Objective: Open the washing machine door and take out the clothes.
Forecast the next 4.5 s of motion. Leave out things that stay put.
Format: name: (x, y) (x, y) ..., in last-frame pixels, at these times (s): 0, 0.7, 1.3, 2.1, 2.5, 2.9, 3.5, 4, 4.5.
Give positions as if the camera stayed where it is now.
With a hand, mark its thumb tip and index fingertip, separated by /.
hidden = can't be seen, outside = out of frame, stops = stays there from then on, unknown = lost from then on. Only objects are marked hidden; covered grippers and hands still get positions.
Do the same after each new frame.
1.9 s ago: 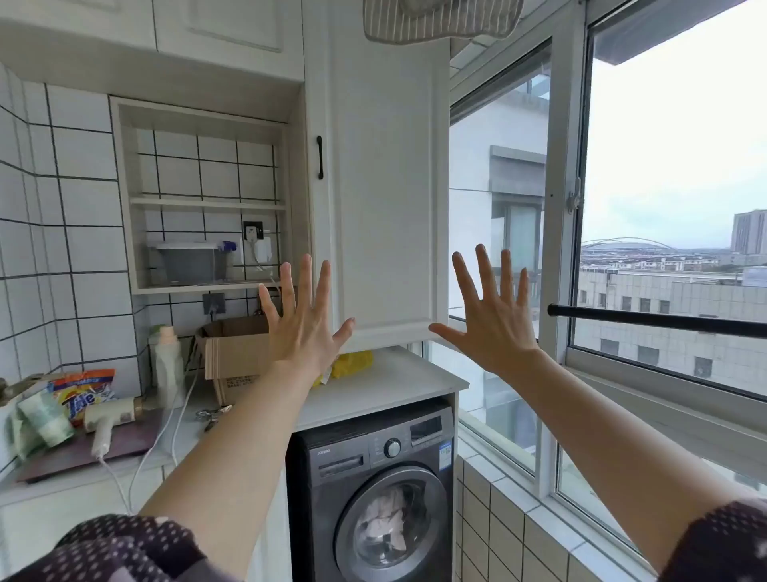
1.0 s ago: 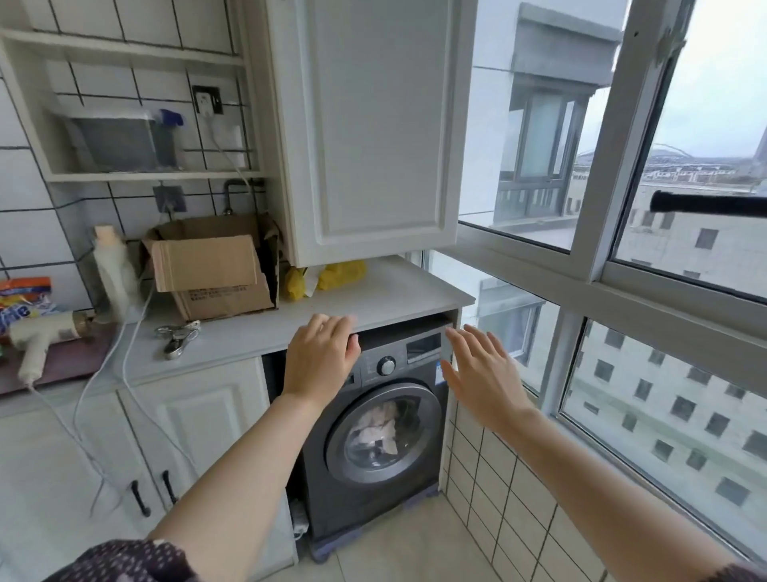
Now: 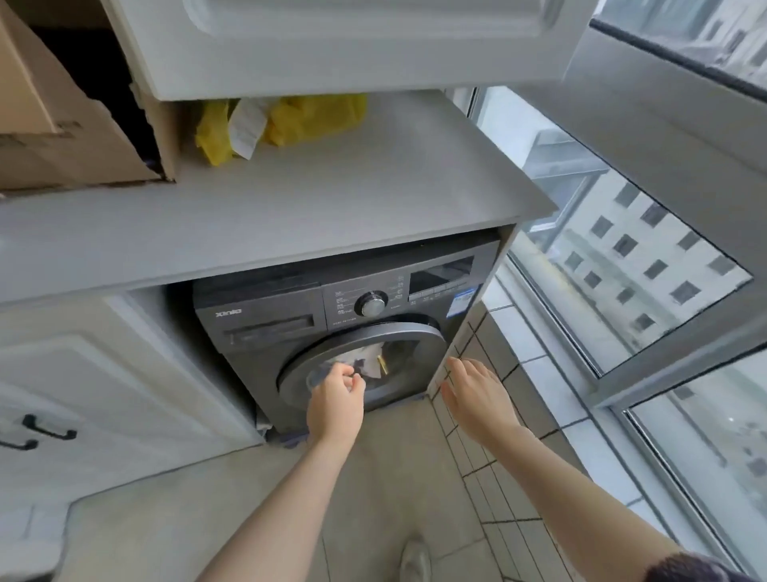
round washing machine door: (363, 364) (354, 369) (353, 382) (358, 446) (324, 462) (304, 476) (259, 489) (249, 486) (214, 502)
left hand: (355, 374)/(354, 373) (383, 331)/(382, 338) (381, 337)/(382, 349) (348, 428)/(353, 436) (341, 476)/(310, 468) (290, 507)/(263, 496) (210, 523)/(189, 509) (248, 490)/(230, 454) (358, 421)/(344, 400)
right hand: (443, 379)/(448, 360) (416, 334)/(418, 313) (423, 344)/(419, 334) (398, 428)/(395, 434) (311, 418)/(324, 405) (264, 446)/(280, 438) (223, 446)/(247, 442) (285, 413)/(292, 416) (372, 371)/(375, 365)

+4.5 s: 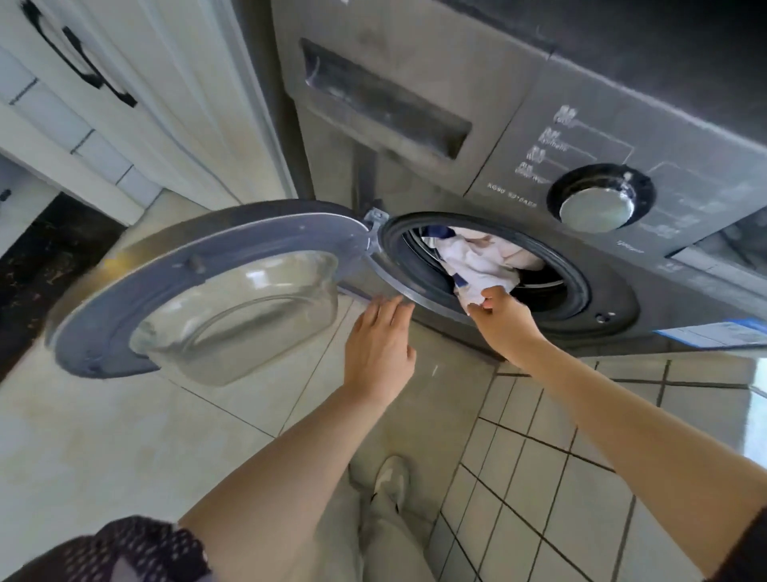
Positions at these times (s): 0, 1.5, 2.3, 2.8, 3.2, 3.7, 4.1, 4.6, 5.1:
pale pink cloth with navy trim: (482, 262) (478, 269) (435, 328) (416, 325) (407, 335) (412, 333) (403, 340) (387, 354) (390, 360)
left hand: (401, 350)/(406, 308) (409, 267)/(409, 282) (405, 375)/(407, 344) (367, 426)/(398, 380) (388, 442)/(385, 407) (412, 325)/(380, 301) (372, 364)/(384, 332) (378, 404)/(369, 344) (334, 400)/(339, 386)
right hand: (472, 305)/(483, 300) (476, 348)/(454, 298) (453, 380)/(473, 340) (415, 312)/(454, 313) (400, 346)/(436, 309) (379, 376)/(392, 348) (435, 368)/(428, 317) (407, 348)/(390, 339) (409, 393)/(374, 332)

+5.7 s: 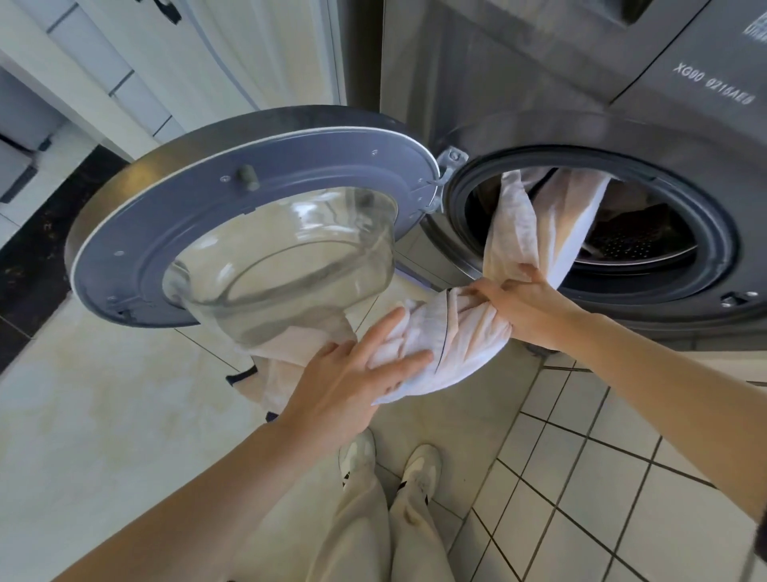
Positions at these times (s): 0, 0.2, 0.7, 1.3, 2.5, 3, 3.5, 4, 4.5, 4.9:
pale pink cloth with navy trim: (455, 336) (462, 323) (458, 304) (446, 315) (453, 308) (449, 313) (452, 314) (448, 313) (444, 326) (435, 345)
left hand: (363, 385)/(420, 351) (365, 385)/(414, 367) (417, 355)/(454, 286) (385, 375)/(399, 356) (372, 380)/(402, 337) (394, 348)/(403, 342) (413, 346)/(460, 302) (415, 347)/(428, 347) (384, 351)/(400, 344) (371, 345)/(383, 342)
right hand: (492, 314)/(468, 283) (507, 317)/(475, 288) (475, 332)/(461, 293) (468, 359)/(438, 289) (522, 287)/(522, 254) (460, 357)/(433, 327) (468, 340)/(462, 311) (441, 382)/(435, 317) (498, 353)/(442, 276) (490, 336)/(474, 320)

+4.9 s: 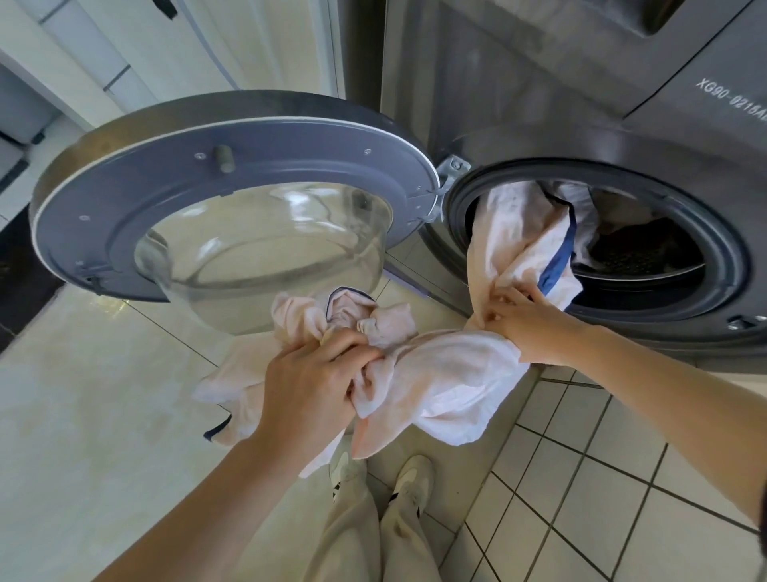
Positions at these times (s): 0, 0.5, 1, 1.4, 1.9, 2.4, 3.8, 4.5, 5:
pale pink cloth with navy trim: (431, 360) (431, 355) (412, 349) (409, 349) (401, 343) (392, 339) (373, 342) (384, 346) (390, 351)
left hand: (364, 362)/(377, 359) (353, 363)/(357, 356) (358, 370)/(357, 374) (364, 371)/(394, 309) (359, 361)/(366, 372) (320, 364)/(332, 375) (307, 369)/(345, 318) (294, 401)/(318, 380) (334, 386)/(349, 333)
right hand: (488, 351)/(473, 333) (547, 317)/(524, 267) (473, 347)/(417, 319) (425, 364)/(416, 335) (444, 376)/(417, 320) (486, 312)/(448, 226) (441, 360)/(376, 347) (427, 358)/(392, 311) (435, 366)/(405, 321)

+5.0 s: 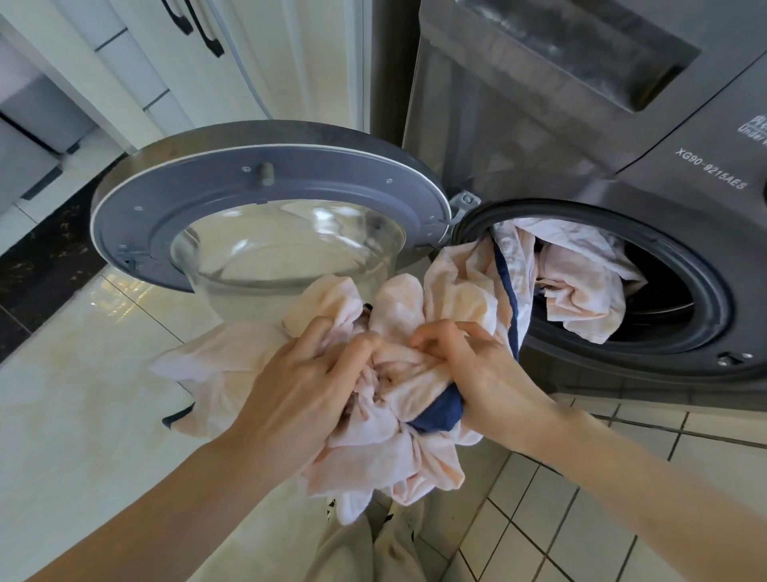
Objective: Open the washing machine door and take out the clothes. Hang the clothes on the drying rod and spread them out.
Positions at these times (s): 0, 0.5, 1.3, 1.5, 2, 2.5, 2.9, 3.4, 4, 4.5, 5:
pale pink cloth with navy trim: (401, 366) (410, 364) (360, 368) (355, 374) (344, 378) (282, 357) (15, 244) hidden hidden hidden hidden
left hand: (347, 396)/(366, 347) (405, 405)/(401, 365) (294, 399)/(310, 382) (291, 381)/(307, 371) (280, 385)/(287, 382) (113, 410)/(157, 379) outside unknown
right hand: (441, 382)/(416, 339) (444, 371)/(424, 320) (472, 307)/(443, 255) (466, 314)/(453, 291) (496, 330)/(488, 315) (484, 287)/(477, 236) (448, 202)/(445, 18) unknown

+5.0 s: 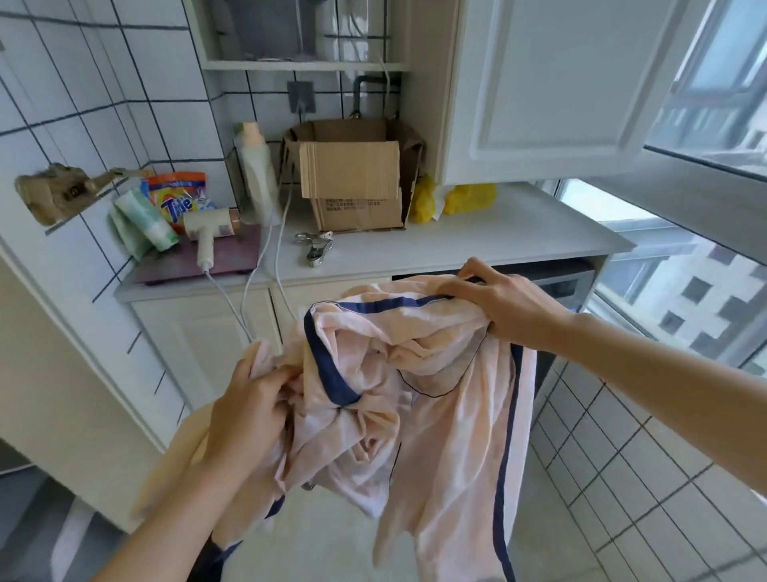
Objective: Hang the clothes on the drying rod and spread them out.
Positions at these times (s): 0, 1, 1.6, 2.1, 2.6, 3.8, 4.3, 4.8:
pale pink cloth with navy trim: (378, 390) (741, 353) outside outside outside hidden hidden outside
left hand: (284, 388)/(307, 367) (574, 314)/(594, 302) (665, 156)/(699, 165) outside unknown
right hand: (476, 325)/(433, 288) outside outside outside unknown

